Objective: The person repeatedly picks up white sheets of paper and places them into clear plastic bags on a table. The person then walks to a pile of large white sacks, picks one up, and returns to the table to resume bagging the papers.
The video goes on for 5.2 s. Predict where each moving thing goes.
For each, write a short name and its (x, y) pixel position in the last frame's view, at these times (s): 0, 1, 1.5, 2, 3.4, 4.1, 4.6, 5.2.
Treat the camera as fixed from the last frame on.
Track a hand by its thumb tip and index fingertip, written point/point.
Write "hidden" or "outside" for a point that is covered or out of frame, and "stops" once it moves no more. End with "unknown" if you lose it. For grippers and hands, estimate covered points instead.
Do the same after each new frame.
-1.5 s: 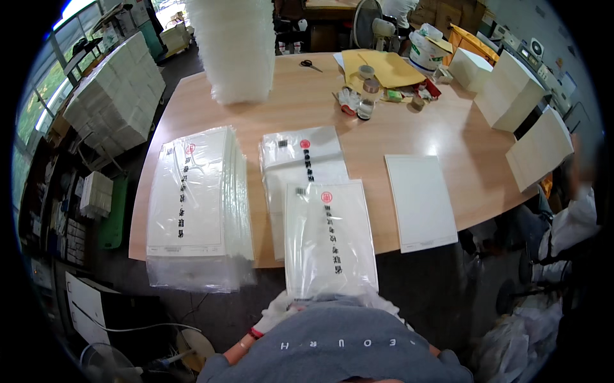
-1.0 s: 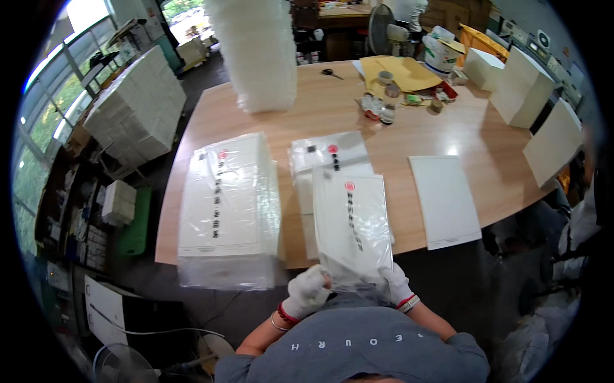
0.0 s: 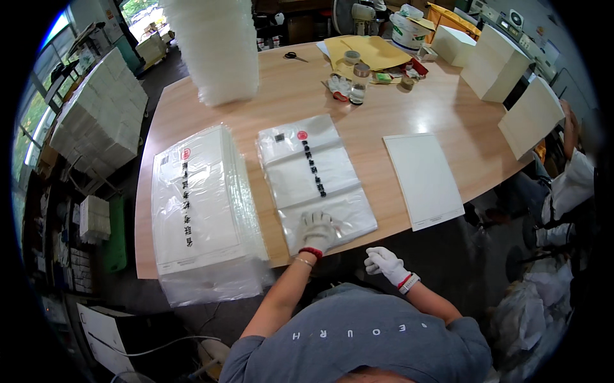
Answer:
white paper sheets with printed border: (423, 180) (423, 180) (426, 177) (405, 219) (372, 216) (340, 227) (342, 225) (270, 185)
clear plastic bag with red logo and black characters: (317, 187) (316, 178) (325, 181) (322, 179) (317, 171) (327, 171) (343, 227) (271, 192)
left hand: (333, 224)/(328, 218) (332, 177)/(327, 160) (384, 238)/(388, 233) (392, 256)/(384, 233) (363, 181)/(364, 167) (304, 205)/(297, 199) (323, 294)/(321, 289) (243, 308)/(255, 309)
right hand: (372, 254)/(368, 252) (333, 221)/(331, 210) (418, 222)/(421, 219) (416, 239)/(406, 233) (381, 231)/(386, 226) (371, 195)/(374, 182) (381, 278)/(378, 262) (327, 246)/(318, 237)

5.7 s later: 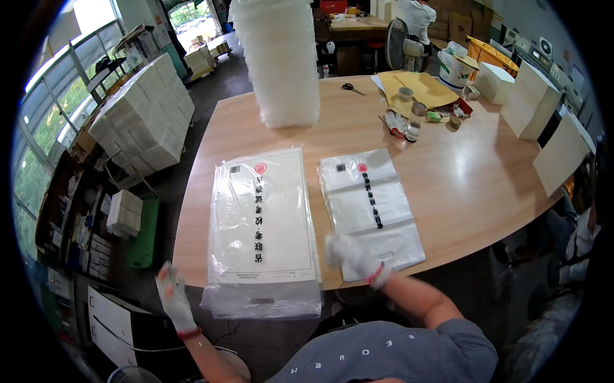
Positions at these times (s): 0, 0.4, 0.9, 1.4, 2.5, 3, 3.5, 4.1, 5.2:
white paper sheets with printed border: (262, 216) (256, 214) (268, 208) (291, 200) hidden hidden hidden hidden hidden
clear plastic bag with red logo and black characters: (262, 222) (256, 219) (268, 213) (289, 201) hidden hidden hidden hidden hidden
left hand: (172, 281)/(169, 267) (207, 199)/(222, 206) (222, 205)/(206, 187) (418, 311)/(414, 307) (538, 328)/(538, 325) (535, 343)/(535, 340) unknown
right hand: (328, 246)/(323, 252) (280, 187)/(293, 195) (301, 223)/(305, 213) (463, 323)/(456, 327) (486, 377)/(483, 378) unknown

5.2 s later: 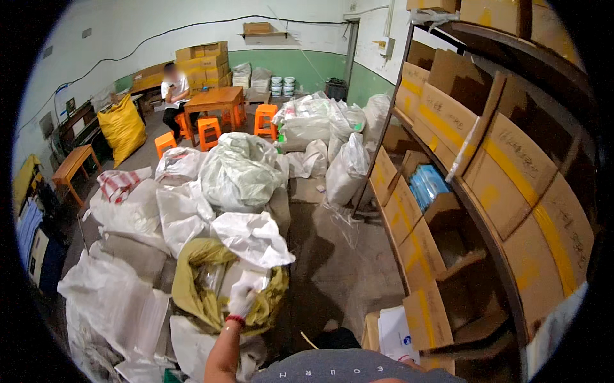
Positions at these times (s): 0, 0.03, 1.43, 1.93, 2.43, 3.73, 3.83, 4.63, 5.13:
left hand: (250, 300)/(248, 299) (264, 283)/(262, 280) (316, 135)/(313, 137) (302, 126)/(299, 128) (309, 109)/(308, 110) (342, 112)/(343, 111) stops
right hand: (383, 344)/(381, 350) (386, 335)/(382, 341) (361, 171)/(359, 176) (346, 114)/(344, 117) (349, 103)/(350, 103) (353, 112)/(354, 113) (354, 113)/(355, 114) (351, 117)/(351, 117) (352, 119)/(353, 119)

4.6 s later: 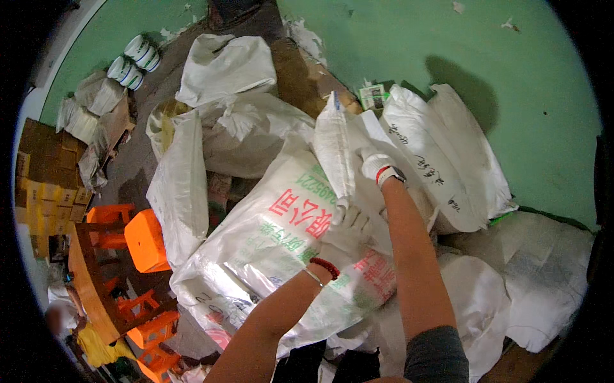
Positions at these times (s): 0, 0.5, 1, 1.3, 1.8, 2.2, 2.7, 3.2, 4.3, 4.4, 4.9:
folded bundle of clear plastic bags: hidden hidden hidden hidden hidden hidden (379, 174) (385, 156) (477, 377) outside outside
small white woven sack: (357, 165) (355, 166) (352, 165) (356, 162) (358, 159) (363, 158) (363, 158) (347, 139) (368, 161) stops
left hand: (366, 241)/(367, 229) (363, 240)/(366, 227) (365, 241)/(368, 226) (366, 238)/(368, 225) (369, 237)/(374, 219) (370, 235)/(371, 219) (363, 225)/(361, 212) (366, 220)/(364, 207) (225, 355)/(223, 345) (234, 380)/(231, 372) (263, 336)/(261, 322)
right hand: (366, 158)/(363, 151) (372, 159)/(371, 153) (373, 159)/(370, 153) (373, 151)/(374, 147) (372, 151)/(375, 146) (368, 165)/(370, 165) (362, 174)/(360, 175) (404, 170)/(403, 160) outside outside unknown

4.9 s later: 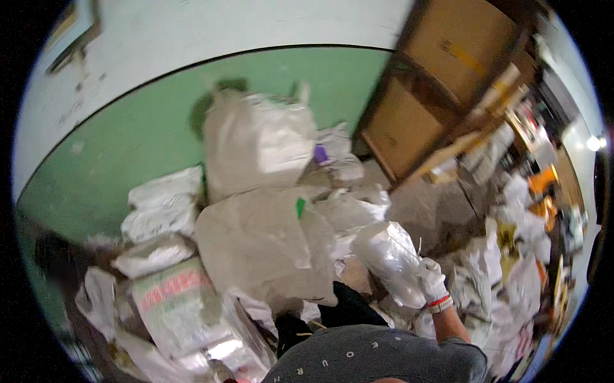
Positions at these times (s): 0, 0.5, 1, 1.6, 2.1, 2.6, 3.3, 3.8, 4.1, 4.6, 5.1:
folded bundle of clear plastic bags: (390, 260) (445, 280) (475, 243) (499, 212) (514, 185) (524, 177) (530, 166) (530, 160) (529, 153) (523, 139) (514, 123)
left hand: (220, 357)/(216, 354) (304, 259)/(296, 254) (408, 204)/(401, 202) (449, 178)/(443, 178) (476, 165)/(471, 165) (483, 155)/(479, 155) (499, 162)/(496, 163) (510, 145)/(508, 146) (513, 143)/(510, 144) (507, 138)/(505, 139) (502, 123)/(501, 123)
right hand: (414, 270)/(414, 272) (449, 289)/(448, 287) (478, 245)/(475, 248) (500, 215)/(499, 216) (518, 188)/(516, 191) (527, 180)/(527, 181) (532, 169)/(533, 170) (531, 162)/(532, 163) (531, 155)/(530, 156) (525, 141)/(526, 141) (516, 125)/(517, 125)

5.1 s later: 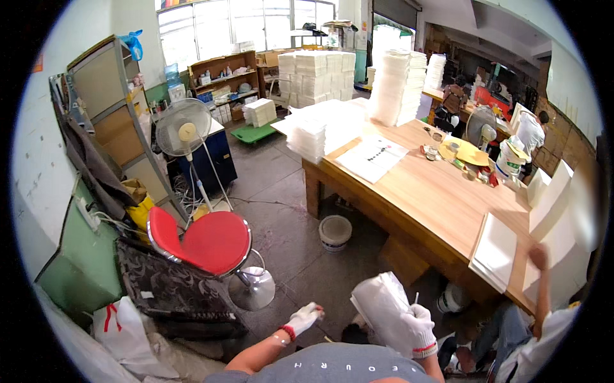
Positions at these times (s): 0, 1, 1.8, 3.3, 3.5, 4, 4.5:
folded bundle of clear plastic bags: (387, 311) (368, 148) (402, 135) stops
left hand: (320, 312)/(320, 311) (367, 185)/(369, 180) (375, 149)/(377, 152) (393, 136)/(394, 133) (388, 139)/(388, 132) (388, 132)/(381, 131) (389, 129)/(383, 131)
right hand: (402, 316)/(406, 319) (385, 141)/(389, 142) (399, 131)/(403, 129) (404, 146)/(407, 144) (401, 151)/(405, 147) (407, 143)/(419, 147) (412, 141)/(422, 146)

